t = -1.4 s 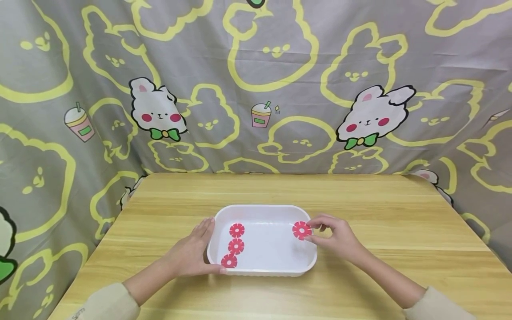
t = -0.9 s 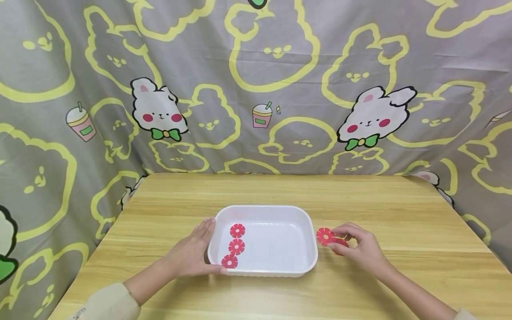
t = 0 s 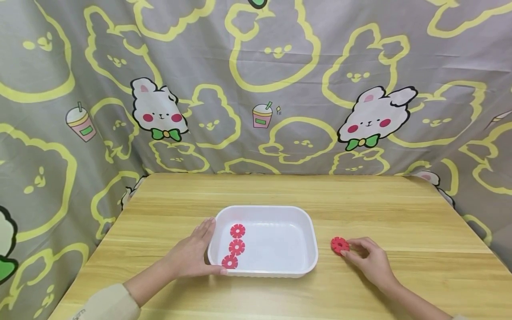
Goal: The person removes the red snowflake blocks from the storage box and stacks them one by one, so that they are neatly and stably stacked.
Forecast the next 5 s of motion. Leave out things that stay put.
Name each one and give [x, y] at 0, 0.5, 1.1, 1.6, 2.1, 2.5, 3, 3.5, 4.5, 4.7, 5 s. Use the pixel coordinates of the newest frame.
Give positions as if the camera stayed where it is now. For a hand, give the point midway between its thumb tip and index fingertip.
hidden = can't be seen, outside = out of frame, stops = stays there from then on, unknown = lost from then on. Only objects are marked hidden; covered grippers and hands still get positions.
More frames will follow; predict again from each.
right hand: [347, 250] [347, 251] [349, 249] [343, 229] [316, 220] [286, 221] [257, 226] [241, 234] [240, 248] stops

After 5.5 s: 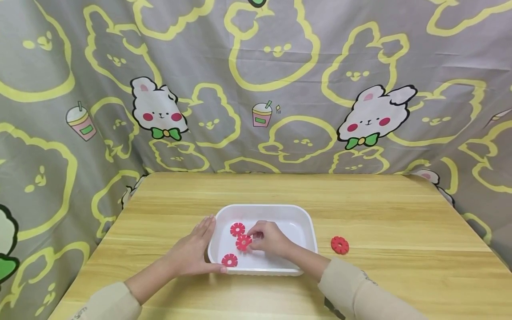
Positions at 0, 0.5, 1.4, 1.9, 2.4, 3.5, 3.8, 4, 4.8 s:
red snowflake block: [244, 243] [257, 232] [283, 229] [303, 229] [324, 234] [339, 243] stops
right hand: [248, 244] [261, 235] [288, 232] [309, 233] [332, 239] [347, 249] [346, 249] [346, 249] [348, 235]

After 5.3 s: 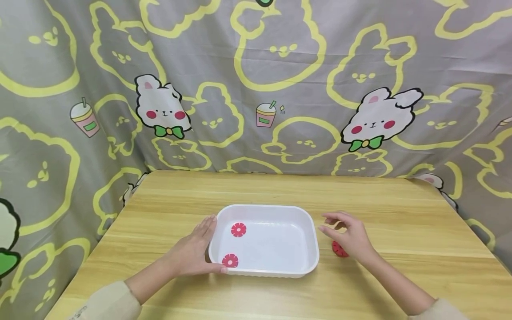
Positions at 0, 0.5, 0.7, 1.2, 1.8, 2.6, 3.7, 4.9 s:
red snowflake block: [238, 229] [238, 229] [238, 229] [238, 229] [238, 229] [239, 228] [240, 234] [271, 229]
right hand: [322, 224] [291, 219] [278, 219] [254, 219] [241, 223] [242, 233] [241, 237] [274, 233]

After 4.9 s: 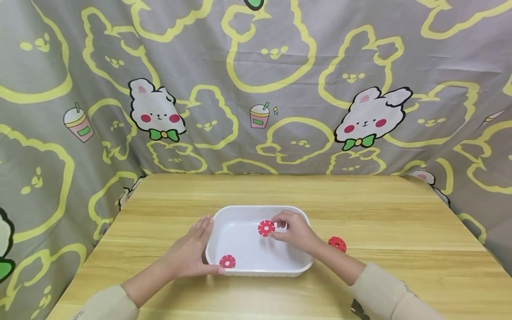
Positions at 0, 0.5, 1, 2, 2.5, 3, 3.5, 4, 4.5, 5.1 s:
red snowflake block: [266, 228] [280, 227] [296, 229] [332, 237] [337, 242] stops
right hand: [270, 232] [284, 232] [302, 234] [339, 243] [345, 249] [345, 250] [345, 251] [343, 234] [308, 227] [269, 232]

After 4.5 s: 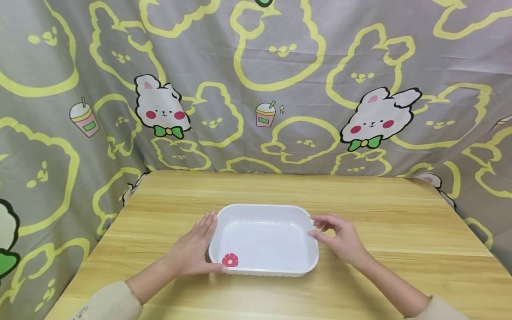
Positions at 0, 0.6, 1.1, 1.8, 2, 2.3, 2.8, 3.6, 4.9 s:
red snowflake block: [230, 260] [230, 260] [230, 260] [230, 260] [231, 260] [231, 259] [233, 260] [251, 252] [295, 237]
right hand: [313, 228] [273, 231] [248, 237] [231, 261] [231, 263] [232, 263] [235, 263] [253, 255] [300, 241]

